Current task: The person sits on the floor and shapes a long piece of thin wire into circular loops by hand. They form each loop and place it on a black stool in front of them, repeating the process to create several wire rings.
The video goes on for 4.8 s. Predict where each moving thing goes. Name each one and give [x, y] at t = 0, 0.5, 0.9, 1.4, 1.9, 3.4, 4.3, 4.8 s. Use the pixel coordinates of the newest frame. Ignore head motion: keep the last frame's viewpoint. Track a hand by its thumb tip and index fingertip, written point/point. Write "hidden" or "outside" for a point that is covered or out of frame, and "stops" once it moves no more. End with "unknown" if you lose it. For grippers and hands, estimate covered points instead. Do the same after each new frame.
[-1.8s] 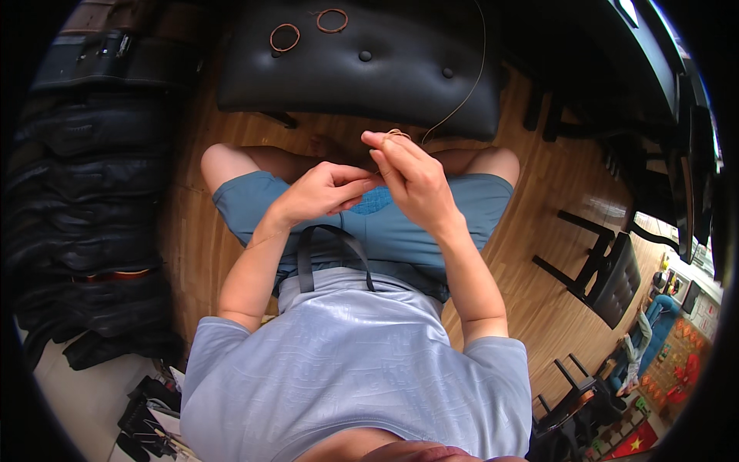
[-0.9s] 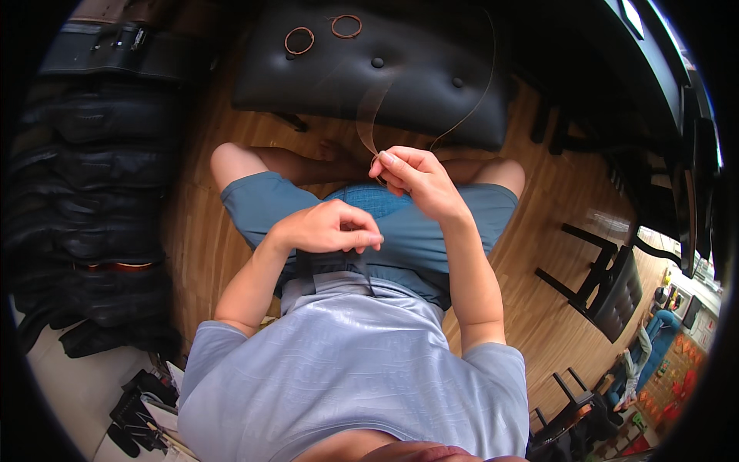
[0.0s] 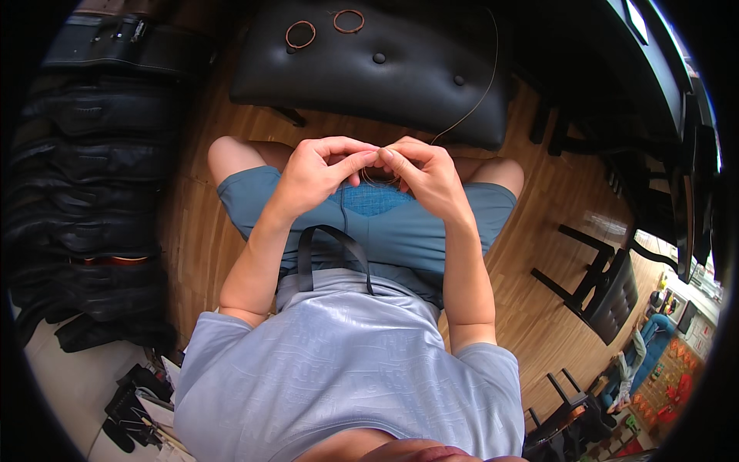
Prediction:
copper-colored wire string: [379, 173] [379, 162] [375, 156] [367, 149] [381, 150] [388, 152] stops
left hand: [371, 156]/[377, 151] [364, 142]/[379, 139] [364, 144]/[371, 136] [356, 137]/[360, 125] [363, 142]/[370, 136] [374, 149]/[381, 146] [374, 140]/[380, 136] [374, 139]/[382, 134]
right hand: [384, 152]/[378, 161] [389, 143]/[380, 147] [388, 148]/[383, 144] [389, 160]/[384, 155] [386, 150]/[391, 142] [397, 162]/[399, 147] [404, 145]/[409, 138] [400, 143]/[400, 134]

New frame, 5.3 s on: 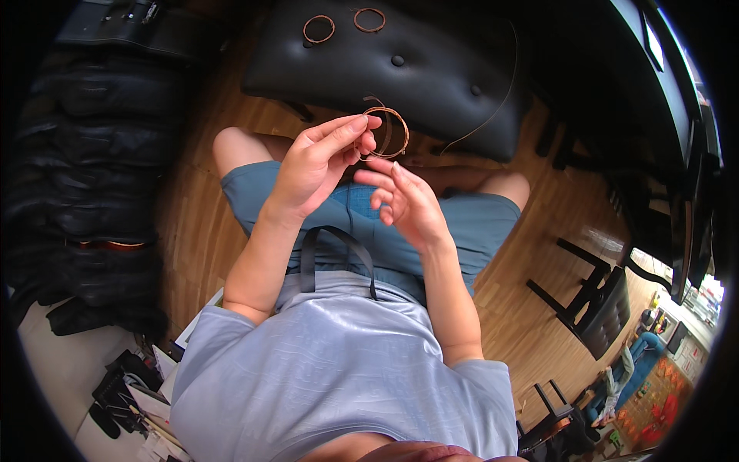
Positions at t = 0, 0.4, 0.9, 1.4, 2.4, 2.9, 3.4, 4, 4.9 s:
copper-colored wire string: [386, 132] [374, 137] [377, 134] [392, 159] [376, 147] [387, 170] [387, 180] [406, 161] [409, 162]
left hand: [352, 121]/[374, 117] [346, 127]/[363, 123] [349, 122]/[368, 129] [376, 139]/[388, 151] [364, 131]/[374, 134] [382, 152]/[388, 160] [385, 164]/[387, 170] [382, 159]/[379, 130] [377, 151]/[386, 141]
right hand: [404, 160]/[377, 163] [472, 147]/[452, 133] [480, 146]/[457, 135] [421, 160]/[400, 153] [470, 147]/[452, 140] [400, 183]/[402, 153] [442, 149]/[444, 135] [423, 158]/[414, 151] [428, 154]/[418, 151]

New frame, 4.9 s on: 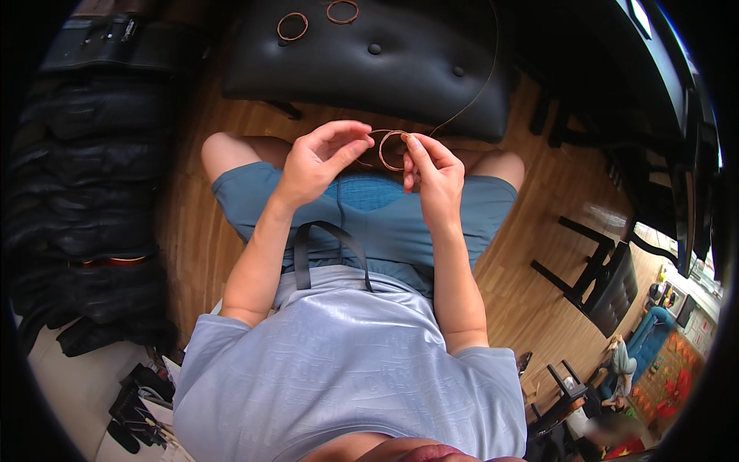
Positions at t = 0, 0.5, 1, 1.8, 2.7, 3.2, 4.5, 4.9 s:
copper-colored wire string: [394, 150] [382, 159] [387, 150] [396, 141] [382, 140] [386, 145] [388, 150] [392, 149]
left hand: [359, 142]/[368, 131] [354, 125]/[360, 116] [373, 151]/[384, 144] [366, 145]/[375, 137] [373, 146]/[377, 137] [378, 155]/[384, 140] [389, 170]/[383, 130] [392, 170]/[387, 125]
right hand: [413, 140]/[402, 138] [399, 146]/[388, 144] [405, 144]/[398, 136] [417, 137]/[405, 133] [403, 143]/[394, 142] [405, 142]/[397, 141] [404, 150]/[391, 153] [415, 155]/[397, 153]

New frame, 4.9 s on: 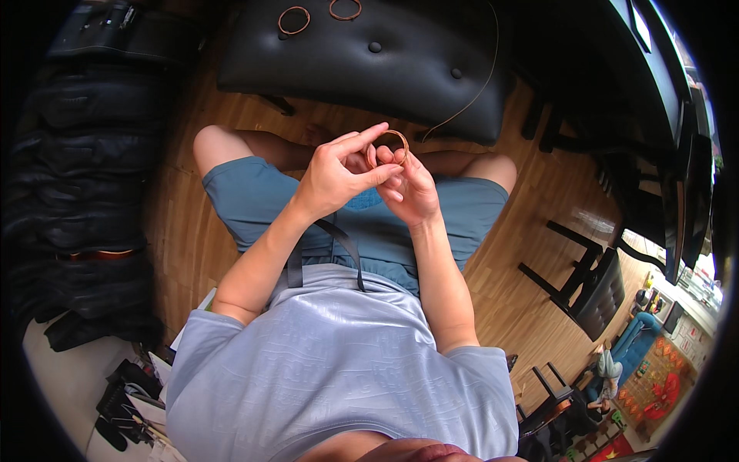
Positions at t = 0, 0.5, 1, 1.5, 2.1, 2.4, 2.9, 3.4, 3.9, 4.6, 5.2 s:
copper-colored wire string: [388, 148] [401, 161] [399, 195] [382, 159] [386, 167] [382, 163] [379, 152] [392, 12] [381, 20] stops
thin brass-colored wire string: [493, 68] [493, 68] [493, 68] [493, 68] [493, 68] [493, 68] [493, 68] [496, 76] [499, 82] [473, 85] [423, 110]
left hand: [387, 169]/[383, 124] [393, 173]/[401, 147] [394, 185]/[408, 181] [368, 150]/[385, 140] [369, 157]/[376, 167] [374, 158]/[368, 154] [373, 143]/[377, 132] [392, 31]/[390, 24] [505, 59]/[495, 60] [351, 152]/[352, 151] [223, 153]/[225, 152]
right hand: [411, 155]/[393, 152] [400, 157]/[393, 159] [375, 165]/[398, 130] [386, 162]/[389, 141] [393, 154]/[391, 150] [393, 150]/[390, 151] [397, 145]/[390, 138] [413, 145]/[414, 134] [472, 155]/[469, 146] [551, 36]/[548, 27] [556, 98]/[554, 89]

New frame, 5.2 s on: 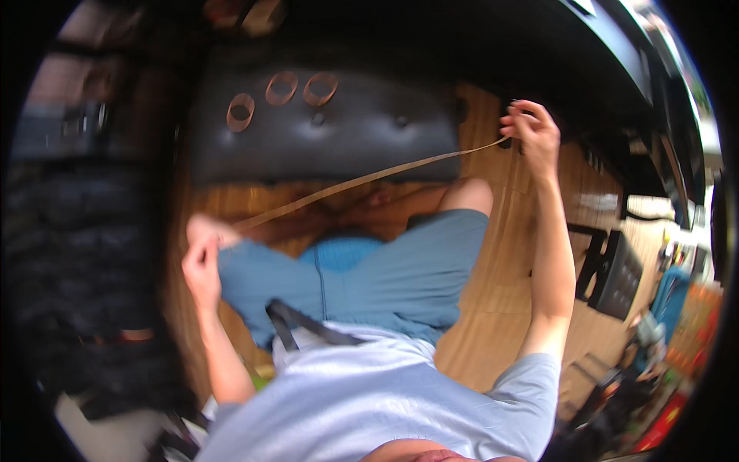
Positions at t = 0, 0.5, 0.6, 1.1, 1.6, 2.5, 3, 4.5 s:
thin brass-colored wire string: [375, 176] [314, 218] [319, 179] [439, 259] [419, 242] [389, 281] [426, 230] [360, 222]
left hand: [213, 239]/[216, 236] [228, 225]/[215, 212] [294, 217]/[284, 190] [427, 292]/[416, 265] [391, 240]/[398, 230] [372, 262]/[376, 258] [391, 243]/[396, 235] [354, 215]/[357, 211]
right hand: [516, 113]/[512, 104] [497, 206]/[509, 214] [470, 225]/[462, 219] [469, 258]/[474, 270] [484, 229]/[464, 261] [400, 299]/[380, 311] [489, 233]/[463, 210] [390, 206]/[385, 203]

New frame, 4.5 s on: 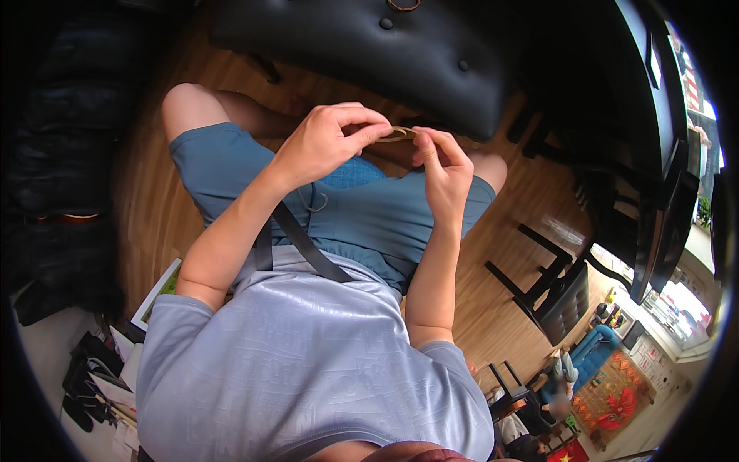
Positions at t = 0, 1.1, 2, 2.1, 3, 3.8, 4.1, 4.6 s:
thin brass-colored wire string: [397, 134] [398, 150] [390, 128] [389, 125] [405, 130] [398, 133] [398, 130] [397, 126]
left hand: [383, 128]/[385, 127] [389, 137]/[396, 126] [386, 108]/[391, 110] [385, 109]/[389, 109] [386, 114]/[393, 114] [383, 119]/[389, 122] [385, 120]/[393, 121] [380, 123]/[391, 116]
right hand: [422, 135]/[415, 130] [413, 156]/[419, 144] [414, 146]/[407, 139] [414, 146]/[406, 140] [409, 138]/[416, 130] [403, 142]/[401, 130] [405, 131]/[405, 118] [406, 126]/[403, 121]

